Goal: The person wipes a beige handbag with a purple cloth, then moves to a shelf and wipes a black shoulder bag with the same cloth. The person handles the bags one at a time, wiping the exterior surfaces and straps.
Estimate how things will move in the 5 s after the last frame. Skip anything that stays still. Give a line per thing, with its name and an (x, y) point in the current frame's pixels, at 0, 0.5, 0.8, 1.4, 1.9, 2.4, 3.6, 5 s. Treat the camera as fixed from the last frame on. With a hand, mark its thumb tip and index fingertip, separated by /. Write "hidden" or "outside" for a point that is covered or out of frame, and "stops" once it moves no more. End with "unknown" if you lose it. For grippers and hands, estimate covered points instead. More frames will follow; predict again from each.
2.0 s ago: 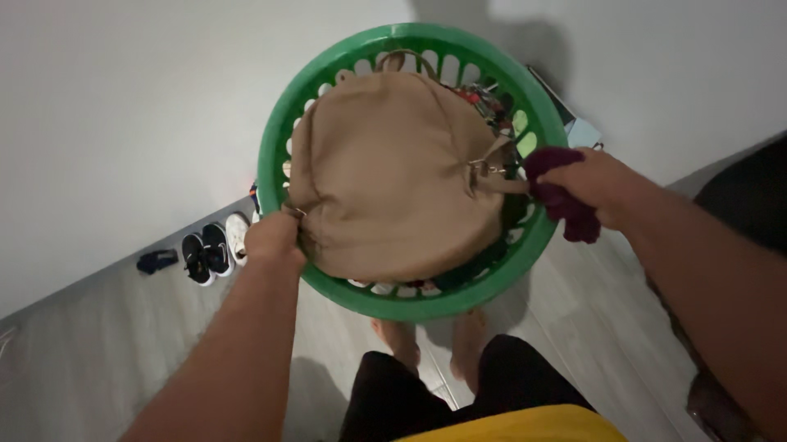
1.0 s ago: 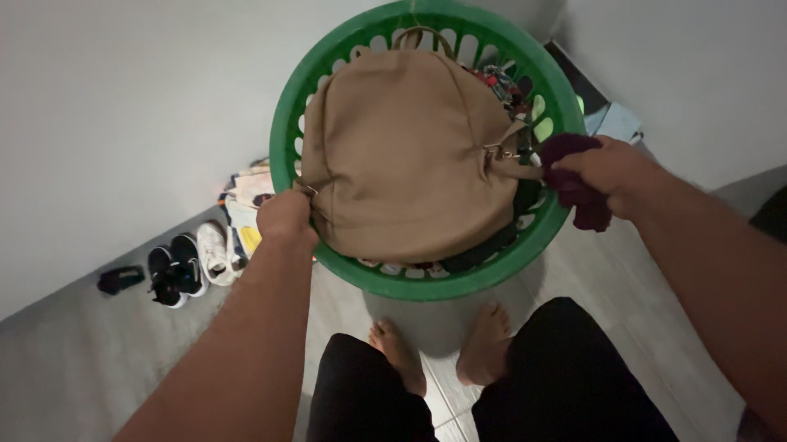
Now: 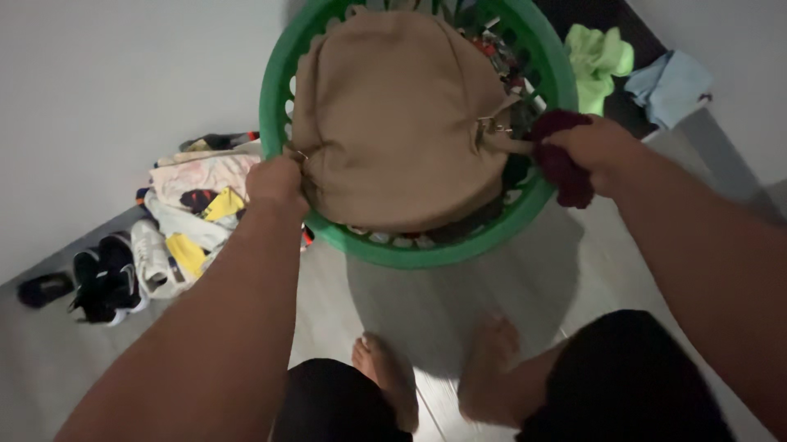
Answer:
green laundry basket with beige handbag: (418, 117) (410, 109) (393, 146) (393, 146) (393, 146) hidden hidden hidden
purple cloth: (562, 157) (566, 124) (481, 144) (663, 262) outside hidden hidden hidden
left hand: (294, 143)/(294, 155) (315, 126)/(276, 142) (446, 81)/(466, 102) (665, 200)/(649, 186) outside unknown
right hand: (547, 136)/(553, 131) (546, 91)/(572, 83) (514, 77)/(478, 80) (717, 234)/(663, 205) unknown

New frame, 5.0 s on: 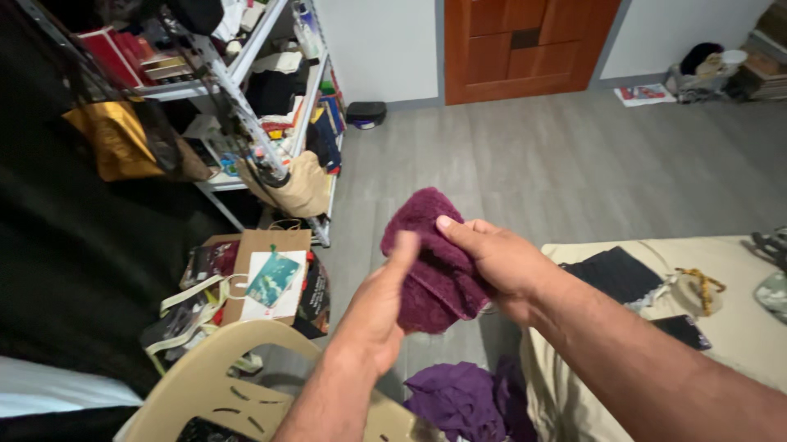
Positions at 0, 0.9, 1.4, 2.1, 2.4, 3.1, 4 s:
purple cloth: (434, 264) (417, 180) (370, 104) (313, 8) outside outside outside
black shoulder bag: (194, 15) (194, 15) (194, 15) (194, 15) (194, 15) outside outside
left hand: (397, 249)/(425, 249) (411, 160)/(415, 144) (354, 77)/(364, 72) outside outside outside outside
right hand: (443, 220)/(439, 240) (408, 137)/(402, 142) (372, 67)/(366, 90) (303, 8)/outside outside outside outside

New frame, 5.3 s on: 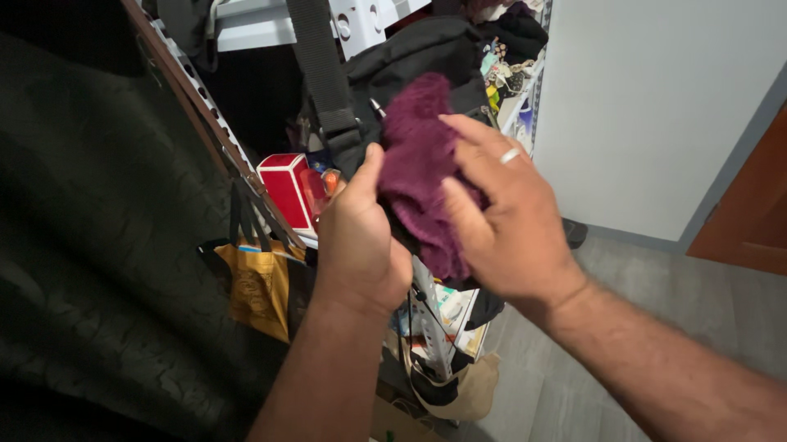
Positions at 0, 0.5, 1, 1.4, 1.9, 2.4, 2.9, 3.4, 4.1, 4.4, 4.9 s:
purple cloth: (424, 172) (516, 185) (407, 175) (437, 174) (381, 211) (544, 168) (479, 132) (396, 168) (412, 126) (514, 74) (491, 137)
black shoulder bag: (406, 129) (444, 167) (390, 134) (394, 177) (393, 127) (415, 168) (401, 154) (380, 80) (417, 184) (437, 167) (418, 146)
left hand: (369, 148)/(403, 143) (415, 175)/(424, 149) (428, 251)/(440, 222) (401, 244)/(402, 208) (395, 214)/(400, 185) (360, 189)/(405, 180) (341, 198)/(340, 170) (363, 156)/(399, 139) (421, 158)/(412, 132) (370, 150)/(379, 162) (380, 141)/(395, 167)
right hand: (448, 186)/(438, 145) (511, 179)/(496, 173) (436, 218)/(439, 160) (467, 202)/(462, 166) (414, 249)/(414, 195) (552, 156)/(523, 151) (488, 144)/(456, 147) (400, 202)/(383, 165) (435, 154)/(434, 119) (535, 92)/(542, 23) (516, 154)/(491, 117)

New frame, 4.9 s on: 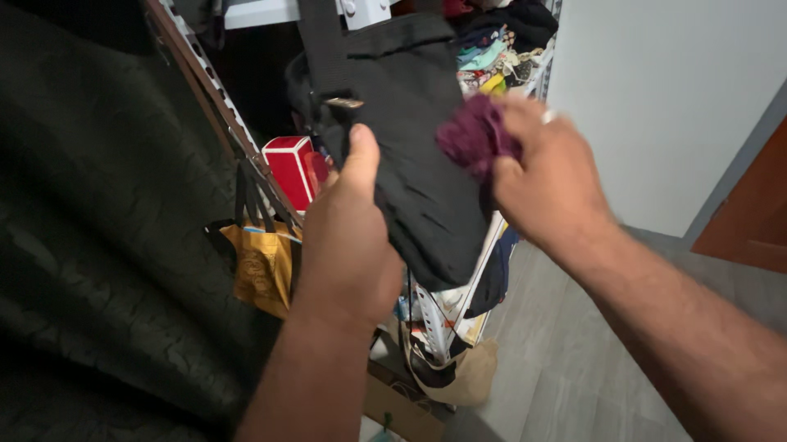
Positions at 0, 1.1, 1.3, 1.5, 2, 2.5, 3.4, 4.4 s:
purple cloth: (477, 135) (526, 170) (488, 84) (390, 109) (456, 149) (422, 102) (414, 151) (571, 131)
black shoulder bag: (406, 147) (405, 144) (410, 150) (396, 157) (388, 157) (387, 166) (386, 110) (462, 146)
left hand: (369, 143)/(384, 168) (343, 124)/(383, 101) (361, 129)/(395, 112) (352, 141)/(386, 119) (334, 140)/(377, 117) (348, 141)/(388, 125) (359, 138)/(398, 136) (374, 115)/(406, 98)
right hand: (502, 150)/(476, 115) (524, 154)/(513, 146) (505, 130)/(513, 72) (401, 161)/(382, 109) (469, 188)/(460, 151) (462, 155)/(458, 100) (413, 210)/(409, 135) (520, 141)/(500, 128)

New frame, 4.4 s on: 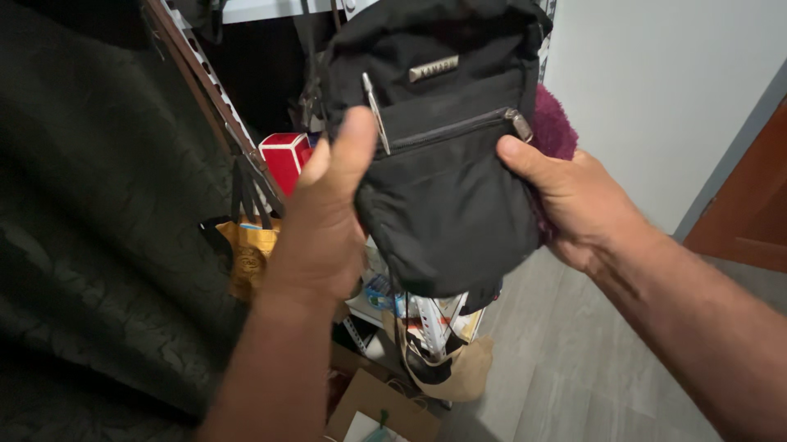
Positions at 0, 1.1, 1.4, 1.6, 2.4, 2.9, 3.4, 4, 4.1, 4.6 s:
purple cloth: (553, 133) (498, 83) (561, 84) (419, 64) (506, 57) (359, 123) (404, 234) (423, 74) (401, 103) (422, 254)
black shoulder bag: (445, 147) (424, 172) (415, 157) (422, 175) (421, 161) (406, 188) (389, 129) (432, 189) (427, 199) (415, 125)
left hand: (355, 116)/(389, 99) (386, 140)/(384, 94) (356, 100)/(395, 85) (364, 85)/(403, 65) (296, 98)/(347, 112) (301, 77)/(362, 62) (273, 77)/(338, 59) (420, 114)/(416, 82) (406, 118)/(401, 91) (376, 98)/(386, 101)
right hand: (503, 143)/(485, 130) (489, 103)/(479, 121) (542, 89)/(525, 92) (454, 62)/(465, 49) (528, 124)/(516, 86) (440, 178)/(383, 106) (438, 273)/(416, 243) (464, 130)/(476, 54) (444, 160)/(420, 81) (451, 290)/(422, 236)

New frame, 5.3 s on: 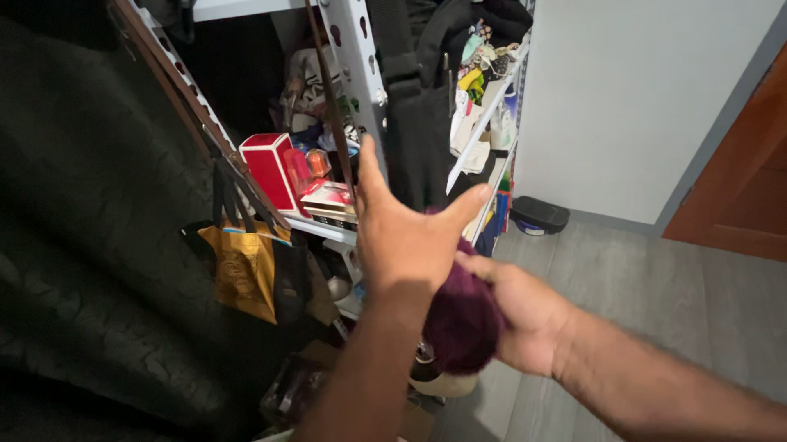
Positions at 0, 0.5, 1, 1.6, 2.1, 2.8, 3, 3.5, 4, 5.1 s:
purple cloth: (461, 313) (467, 285) (473, 287) (501, 240) (543, 107) (482, 273) (495, 198) (390, 157) (438, 243) (455, 77)
black shoulder bag: (421, 104) (433, 81) (407, 89) (408, 125) (400, 161) (367, 153) (356, 150) (342, 146) (366, 140) (384, 158)
left hand: (481, 194)/(358, 141) (455, 161)/(375, 154) (429, 153)/(391, 152) (401, 195)/(391, 206) (349, 235)/(364, 222) (327, 217)/(337, 206) (318, 222)/(325, 212) (340, 222)/(353, 207) (344, 204)/(347, 179) (323, 111)/(330, 72)
right hand: (458, 260)/(428, 273) (477, 254)/(442, 267) (480, 252)/(446, 264) (512, 199)/(472, 192) (563, 38)/(519, 42) (470, 240)/(451, 249) (505, 190)/(497, 172) (432, 203)/(396, 149) (479, 257)/(454, 220) (442, 93)/(441, 82)

